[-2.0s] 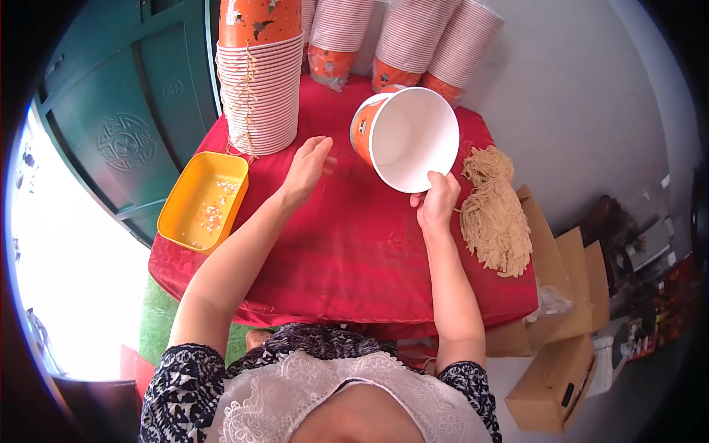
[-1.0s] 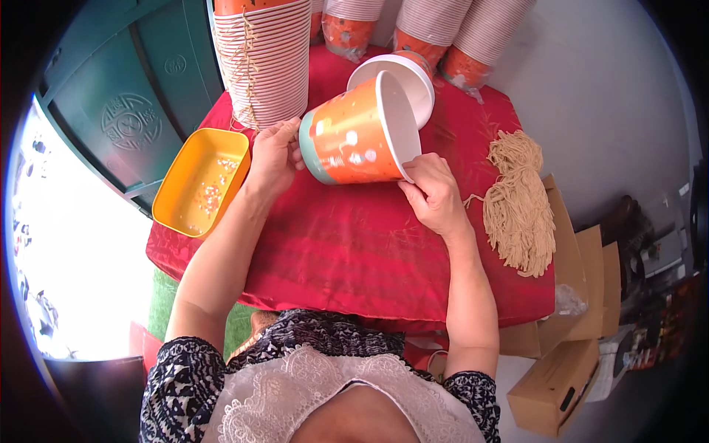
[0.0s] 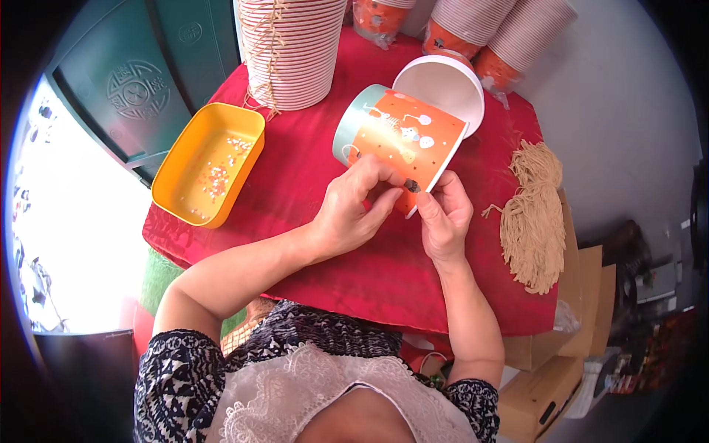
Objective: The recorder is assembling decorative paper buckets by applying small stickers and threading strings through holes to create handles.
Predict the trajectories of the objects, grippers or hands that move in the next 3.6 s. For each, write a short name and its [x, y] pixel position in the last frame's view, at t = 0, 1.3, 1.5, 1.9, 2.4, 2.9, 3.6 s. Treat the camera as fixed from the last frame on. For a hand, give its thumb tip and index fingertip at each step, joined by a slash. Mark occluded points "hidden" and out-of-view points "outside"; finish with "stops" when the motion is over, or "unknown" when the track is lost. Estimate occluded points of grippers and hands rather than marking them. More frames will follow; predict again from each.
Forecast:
orange paper bucket: [399, 144] [422, 138] [421, 135] [421, 128] [399, 122] [369, 133] [369, 133]
left hand: [395, 194]/[395, 184] [385, 187]/[385, 182] [386, 182]/[386, 178] [252, 138]/[248, 134] [235, 122]/[247, 86] [394, 152]/[419, 138] [399, 256]/[405, 256]
right hand: [421, 191]/[420, 173] [392, 197]/[401, 193] [395, 195]/[403, 189] [419, 184]/[425, 180] [436, 170]/[442, 162] [451, 194]/[454, 183] [527, 213]/[526, 199]

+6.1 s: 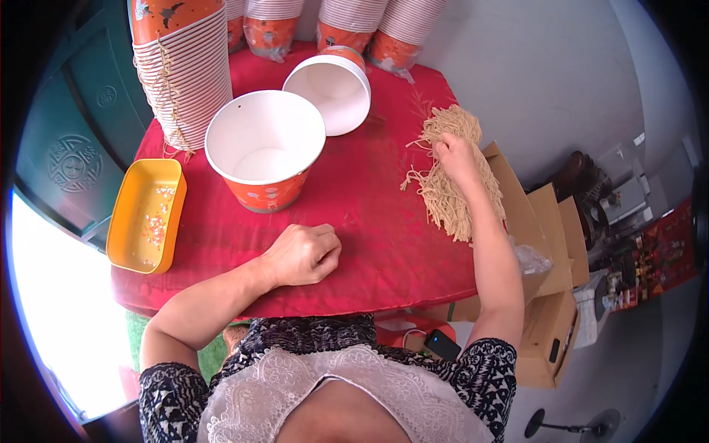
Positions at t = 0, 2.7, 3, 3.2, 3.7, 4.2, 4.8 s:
single beige string: hidden [392, 168] [391, 168] [415, 170] [395, 182] [385, 186] [391, 195]
right hand: [433, 142]/[435, 146] [402, 174]/[399, 168] [398, 173]/[398, 170] [367, 184]/[369, 184] [329, 197]/[327, 167] [324, 210]/[319, 184] [319, 203]/[323, 209]

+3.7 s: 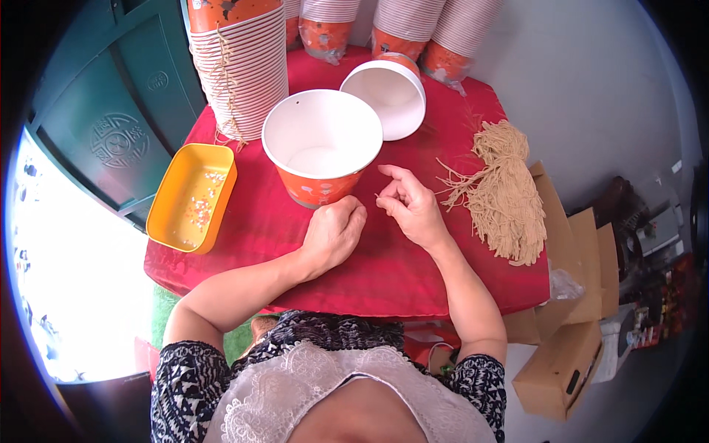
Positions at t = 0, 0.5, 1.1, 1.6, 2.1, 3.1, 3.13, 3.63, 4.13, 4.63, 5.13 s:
orange paper bucket: [321, 147] [321, 147] [321, 147] [321, 147] [321, 147] [321, 147] [321, 147] [319, 150] [313, 126] [313, 152] [320, 150]
single beige string: [445, 192] [435, 195] [442, 203] [434, 204] [429, 201] [429, 203] [429, 203] [431, 199] [426, 194] [417, 201] [419, 200]
left hand: [360, 209]/[357, 216] [363, 208]/[358, 219] [330, 193]/[329, 200] [324, 136]/[335, 134] [336, 162]/[349, 155] [347, 165]/[346, 168] [347, 165]/[346, 168] [344, 162]/[341, 162] [349, 174]/[344, 175] [340, 194]/[340, 193] [351, 184]/[351, 188]
right hand: [380, 200]/[380, 170] [374, 212]/[372, 186] [371, 204]/[374, 211] [363, 186]/[366, 199] [358, 181]/[364, 193] [364, 164]/[362, 185] [365, 162]/[362, 185] [367, 156]/[363, 184] [363, 171]/[364, 188] [355, 189]/[362, 194] [363, 195]/[368, 202]

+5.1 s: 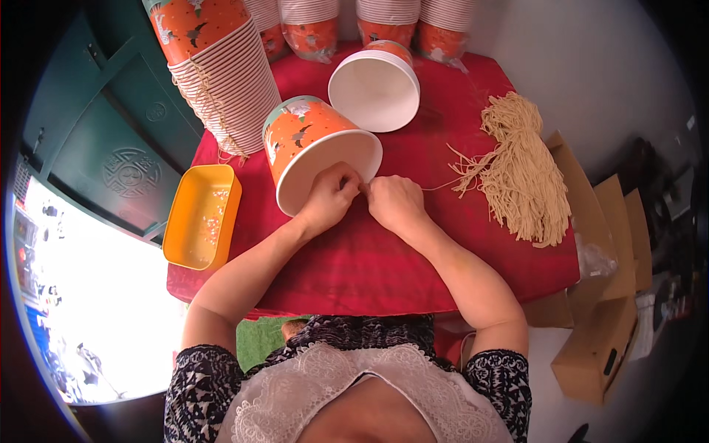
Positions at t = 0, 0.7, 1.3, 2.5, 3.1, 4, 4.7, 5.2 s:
right hand: [371, 192]/[378, 198] [369, 189]/[378, 196] [364, 210]/[370, 211] [381, 189]/[376, 186] [372, 188]/[366, 177] [368, 193]/[369, 191] [372, 180]/[367, 173] [371, 179]/[364, 171]

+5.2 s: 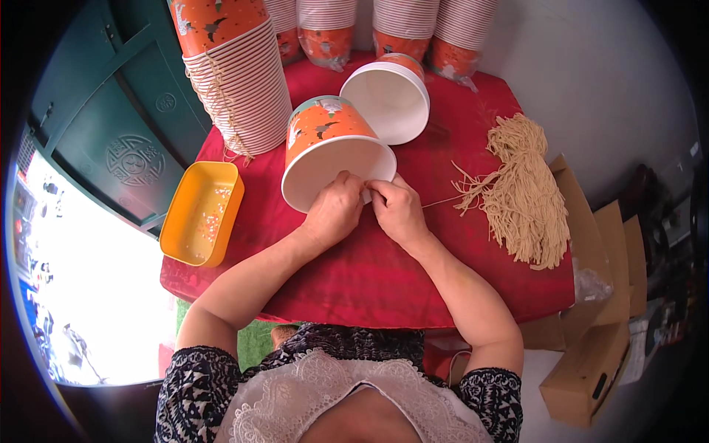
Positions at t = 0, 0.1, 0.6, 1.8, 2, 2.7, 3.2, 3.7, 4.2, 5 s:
single beige string: [430, 205] [430, 205] [433, 204] [430, 207] [431, 206] [432, 205] [438, 206] [388, 202] [431, 212] [429, 212]
right hand: [375, 191]/[368, 182] [375, 190]/[368, 181] [375, 198]/[370, 188] [380, 215]/[381, 211] [381, 216]/[382, 212] [381, 212]/[382, 208] [378, 203]/[382, 207] [395, 184]/[410, 185] [373, 193]/[378, 188] [366, 192]/[370, 191]

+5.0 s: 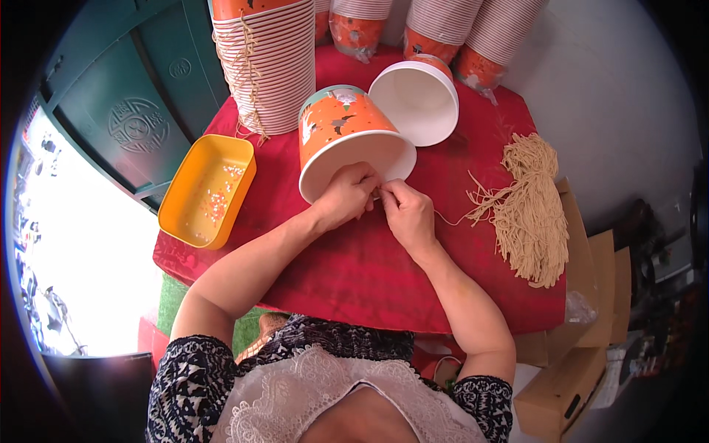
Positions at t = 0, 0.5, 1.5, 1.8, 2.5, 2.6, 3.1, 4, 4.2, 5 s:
orange paper bucket: [354, 144] [358, 142] [356, 143] [356, 143] [359, 143] [357, 143] [352, 142] [343, 147] stops
single beige string: [442, 219] [442, 220] [442, 219] [444, 221] [445, 221] [444, 221] [448, 222] [440, 217] [424, 204] [421, 199]
left hand: [376, 179]/[377, 189] [372, 192]/[373, 190] [370, 191]/[370, 191] [372, 191]/[371, 191] [372, 197]/[372, 199] [372, 197]/[372, 198] [369, 195]/[367, 194] [365, 190]/[356, 191] [360, 181]/[354, 186] [357, 175]/[354, 184]
right hand: [383, 190]/[386, 190] [384, 189]/[388, 190] [383, 191]/[385, 192] [385, 192]/[384, 192] [383, 192]/[381, 193] [382, 191]/[381, 192] [389, 201]/[389, 200] [385, 202]/[377, 200] [375, 204]/[370, 200] [377, 197]/[367, 192]

